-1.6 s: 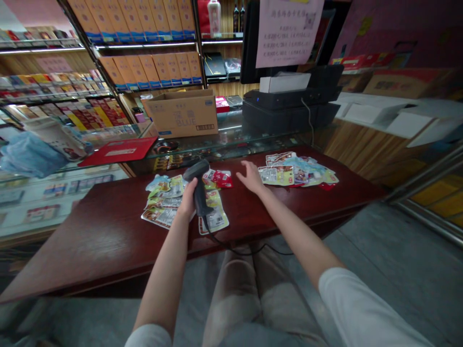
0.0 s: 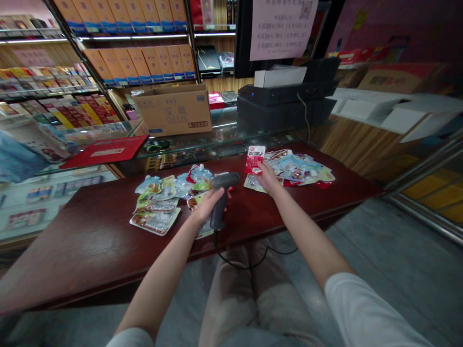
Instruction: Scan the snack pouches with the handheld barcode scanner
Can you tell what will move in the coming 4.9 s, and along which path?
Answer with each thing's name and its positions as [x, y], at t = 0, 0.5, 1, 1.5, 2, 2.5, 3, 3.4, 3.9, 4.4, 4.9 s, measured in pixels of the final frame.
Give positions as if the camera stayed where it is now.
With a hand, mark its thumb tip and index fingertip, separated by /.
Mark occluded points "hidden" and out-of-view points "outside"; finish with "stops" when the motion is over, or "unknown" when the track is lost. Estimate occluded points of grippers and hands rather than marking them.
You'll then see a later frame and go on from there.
handheld barcode scanner: [221, 196] [206, 188] [201, 187] [199, 186] [197, 186] [211, 196] [206, 194] [187, 189] [178, 191] [185, 192] [221, 182]
yellow and clear snack pouch: [255, 183] [255, 183] [262, 179] [273, 185] stops
small red snack packet: [254, 160] [285, 162] [282, 172] stops
small red snack packet: [219, 183] [219, 183] [219, 183] [222, 182] [236, 172] [260, 168] [263, 170] [262, 174] [260, 179] [260, 179] hidden
yellow and clear snack pouch: [204, 222] [204, 222] [204, 222] [204, 222] [204, 222] [204, 222] [204, 222] [204, 222] [199, 219] [230, 186] [254, 172]
left hand: [224, 188]/[229, 196] [206, 180]/[211, 188] [199, 179]/[205, 187] [198, 179]/[204, 188] [194, 178]/[202, 187] [213, 188]/[219, 197] [207, 184]/[211, 193] [186, 180]/[193, 189] [177, 182]/[184, 193] [185, 183]/[192, 192] [223, 172]/[231, 182]
right hand: [255, 161]/[256, 162] [286, 160]/[294, 150] [262, 181]/[260, 173] [221, 179]/[228, 171] [235, 173]/[240, 163] [257, 164]/[262, 156] [261, 167]/[269, 154] [247, 173]/[248, 164] [210, 196]/[215, 196] [237, 174]/[241, 171] [262, 165]/[266, 162]

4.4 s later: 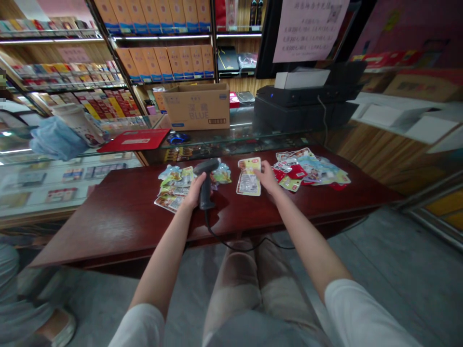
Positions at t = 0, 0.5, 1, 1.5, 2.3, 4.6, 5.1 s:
handheld barcode scanner: [205, 180] [239, 174] [244, 185] [235, 177] [208, 167] hidden [225, 170]
yellow and clear snack pouch: [249, 176] [270, 168] stops
blue and green spouted pouch: [221, 173] [221, 173] [221, 173] [221, 173] [221, 173] [271, 159] [275, 155]
left hand: [207, 171]/[211, 181] [242, 164]/[248, 175] [252, 176]/[252, 187] [241, 168]/[243, 177] [208, 158]/[214, 167] unknown
right hand: [253, 169]/[256, 167] [277, 162]/[281, 161] [276, 162]/[282, 161] [278, 161]/[283, 160] [231, 169]/[235, 166] [273, 160]/[272, 157] [284, 154]/[273, 154]

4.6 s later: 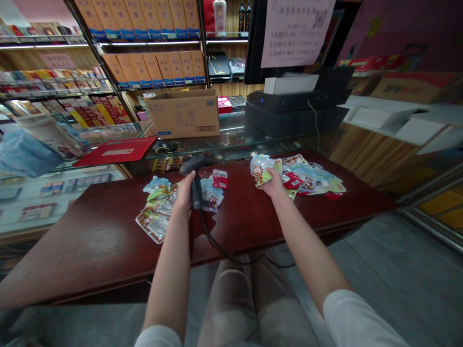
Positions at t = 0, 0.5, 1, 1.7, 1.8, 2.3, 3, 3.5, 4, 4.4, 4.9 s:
handheld barcode scanner: hidden [213, 184] [213, 184] [221, 188] [222, 188] [219, 186] [208, 183] [198, 179] [201, 180] [212, 184] [225, 193]
blue and green spouted pouch: [263, 169] [267, 165] [266, 166] [257, 166] [257, 166] [260, 164] [272, 174] [277, 171] stops
small red snack packet: [220, 179] [220, 179] [220, 179] [220, 179] [220, 179] [220, 179] [220, 179] [219, 177] [235, 182] [249, 168] [247, 169]
right hand: [265, 169]/[264, 165] [276, 163]/[265, 162] [260, 167]/[264, 165] [264, 171]/[265, 161] [263, 171]/[265, 161] [265, 168]/[267, 158] [264, 178]/[264, 175] [215, 185]/[217, 176] [233, 184]/[238, 172] [250, 163]/[249, 163] [248, 164]/[246, 166]

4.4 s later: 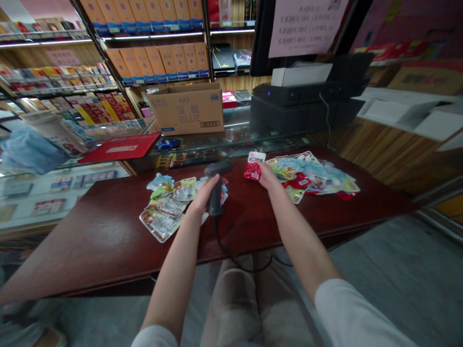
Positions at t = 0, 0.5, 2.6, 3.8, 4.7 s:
handheld barcode scanner: [216, 183] [229, 192] hidden [222, 188] [214, 181]
small red snack packet: [254, 166] [252, 167] [288, 173] stops
light blue spouted pouch: [211, 188] [211, 188] [213, 188] [262, 170] hidden
left hand: [220, 174]/[226, 182] [236, 183]/[238, 194] unknown
right hand: [255, 161]/[254, 161] [252, 162]/[251, 164] [219, 191]/[223, 185] [265, 159]/[267, 157] unknown

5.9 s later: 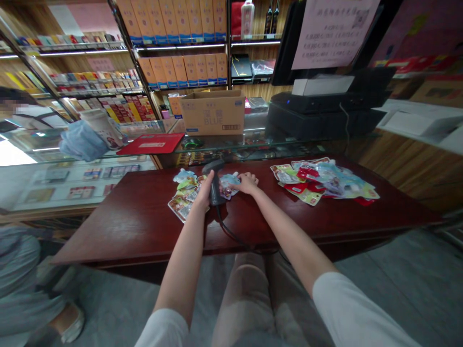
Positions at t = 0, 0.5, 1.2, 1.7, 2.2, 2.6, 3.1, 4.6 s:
handheld barcode scanner: [214, 179] [215, 179] [216, 178] [234, 189] [232, 186] [228, 183] [226, 182] [209, 181]
light blue spouted pouch: [229, 184] [231, 184] [258, 166] [271, 167] [269, 166] [311, 160] [315, 169] [325, 168]
right hand: [230, 186]/[238, 179] [231, 189]/[241, 179] [259, 171]/[265, 163] [270, 169]/[274, 166] [270, 170]/[273, 167] [312, 162]/[323, 151] [322, 168]/[325, 166] [279, 184]/[277, 179]

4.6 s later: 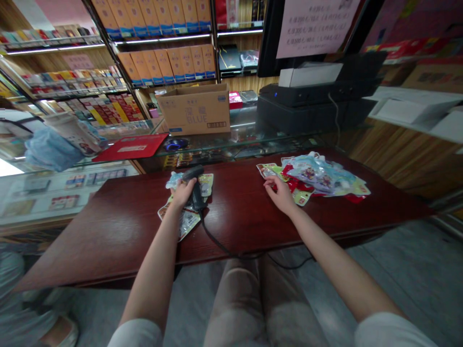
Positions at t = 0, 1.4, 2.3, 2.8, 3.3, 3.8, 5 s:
handheld barcode scanner: [194, 185] [217, 184] [234, 191] [232, 190] [205, 178] [205, 178] [194, 180]
yellow and clear snack pouch: [205, 184] [239, 186] [275, 163] [276, 164] [309, 164] [309, 169] [302, 168]
left hand: [195, 179]/[195, 181] [218, 175]/[225, 182] [242, 183]/[242, 192] [240, 182]/[241, 191] [209, 165]/[215, 177] [208, 165]/[212, 177] [197, 164]/[204, 175]
right hand: [266, 185]/[264, 180] [238, 191]/[239, 179] [274, 158]/[278, 154] [277, 157]/[282, 155] [312, 156]/[329, 148] [313, 168]/[323, 159] [208, 187]/[217, 176]

